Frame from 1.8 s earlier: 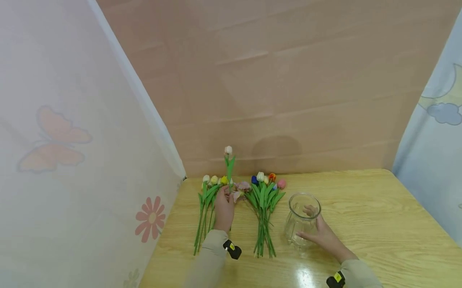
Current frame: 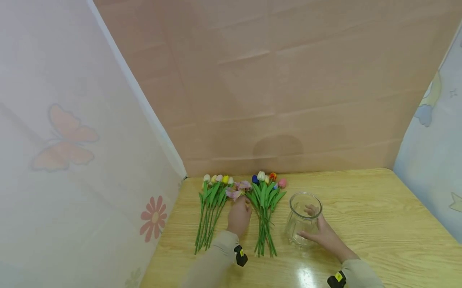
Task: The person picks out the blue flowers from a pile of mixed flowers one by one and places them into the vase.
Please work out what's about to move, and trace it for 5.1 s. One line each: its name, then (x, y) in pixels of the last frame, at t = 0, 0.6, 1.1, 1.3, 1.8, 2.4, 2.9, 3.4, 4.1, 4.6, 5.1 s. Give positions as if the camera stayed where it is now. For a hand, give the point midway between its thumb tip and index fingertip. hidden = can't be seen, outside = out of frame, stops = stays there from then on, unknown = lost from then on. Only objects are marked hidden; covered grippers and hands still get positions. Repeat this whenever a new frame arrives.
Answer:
pale pink tulip: (256, 205) (256, 205) (253, 202) (250, 197) (233, 177) (206, 194) (207, 200) stops
orange-red tulip: (267, 200) (267, 200) (267, 200) (267, 200) (267, 200) (267, 200) (267, 200) (267, 200) (267, 200) (267, 201) (258, 190)
left hand: (254, 208) (267, 226) (259, 212) (255, 207) (234, 194) (206, 207) (206, 220) (219, 209) (268, 226) (270, 225) (260, 212)

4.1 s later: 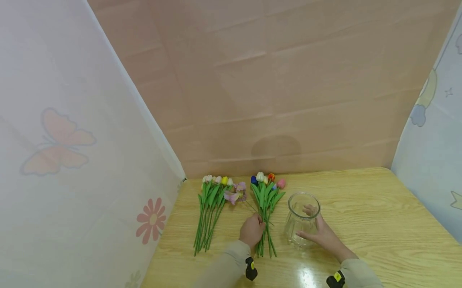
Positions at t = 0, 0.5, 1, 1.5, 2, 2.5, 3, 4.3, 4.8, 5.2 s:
orange-red tulip: (266, 200) (266, 202) (257, 191) (222, 190) (218, 201) stops
pink-purple lily: (240, 196) (240, 196) (240, 196) (240, 196) (240, 196) (240, 196) (240, 196) (240, 197) (228, 173) (209, 179)
left hand: (268, 226) (269, 225) (259, 213) (226, 216) (218, 224) (217, 217) (255, 212) (259, 213) (239, 191) (213, 199)

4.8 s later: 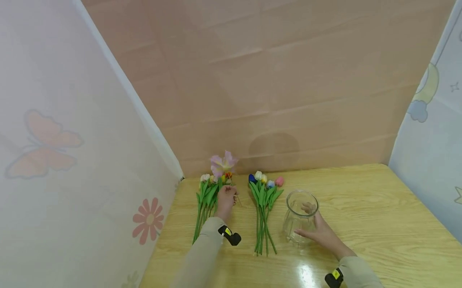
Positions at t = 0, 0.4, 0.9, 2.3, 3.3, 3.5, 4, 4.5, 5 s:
pink-purple lily: (226, 172) (207, 177) (210, 183) stops
dark blue tulip: (258, 202) (258, 202) (258, 202) (258, 202) (250, 185) (254, 178) (263, 179) (267, 181) (273, 184)
left hand: (238, 189) (211, 198) (205, 209) (262, 220) (256, 205) (259, 201) (267, 204) (271, 206) (278, 210)
right hand: (305, 219) (305, 218) (306, 219) (306, 218) (305, 219) (305, 218) (312, 217) (309, 184) (276, 199)

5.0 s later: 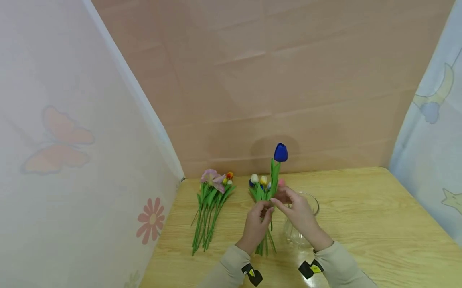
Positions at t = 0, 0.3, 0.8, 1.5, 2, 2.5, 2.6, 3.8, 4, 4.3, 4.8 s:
dark blue tulip: (274, 185) (278, 184) (305, 171) (323, 172) (305, 188) (299, 194) (294, 190) stops
left hand: (279, 211) (280, 213) (255, 226) (253, 225) (253, 226) (253, 225) (253, 225) (254, 226) (257, 228) (265, 228) (272, 234)
right hand: (276, 200) (279, 199) (303, 190) (320, 190) (309, 199) (310, 197) (311, 197) (316, 219) (311, 219) stops

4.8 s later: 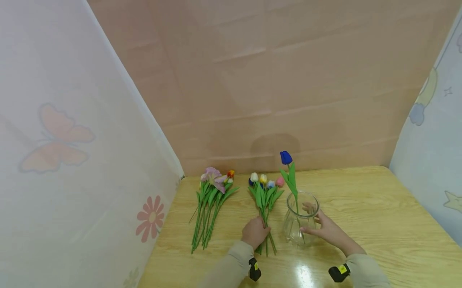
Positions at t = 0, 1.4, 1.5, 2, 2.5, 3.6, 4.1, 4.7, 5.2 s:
yellow-white tulip: (263, 202) (227, 174) (225, 182) (228, 199) (234, 204) stops
white tulip: (260, 199) (260, 199) (260, 199) (260, 199) (260, 199) (263, 204) (261, 200) (250, 165) (235, 187)
left hand: (271, 232) (233, 200) (230, 203) (228, 219) (227, 225) (273, 235) (267, 207) (252, 193) (235, 213)

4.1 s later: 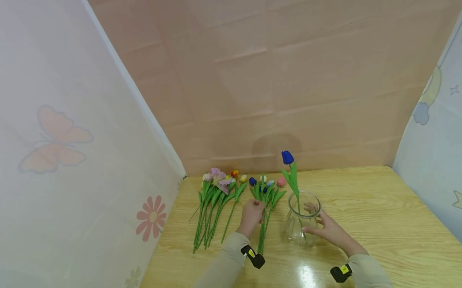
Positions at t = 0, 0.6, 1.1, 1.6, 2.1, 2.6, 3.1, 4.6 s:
white tulip: (262, 199) (252, 165) (237, 187) (231, 200) stops
clear glass vase: (302, 218) (302, 218) (302, 218) (302, 218) (302, 218) (301, 217) (299, 208) (298, 205)
left hand: (269, 206) (254, 193) (237, 212) (226, 225) (227, 226) (230, 218) (232, 219) (264, 212)
right hand: (311, 218) (310, 218) (310, 218) (310, 218) (310, 218) (309, 216) (306, 206) (306, 204)

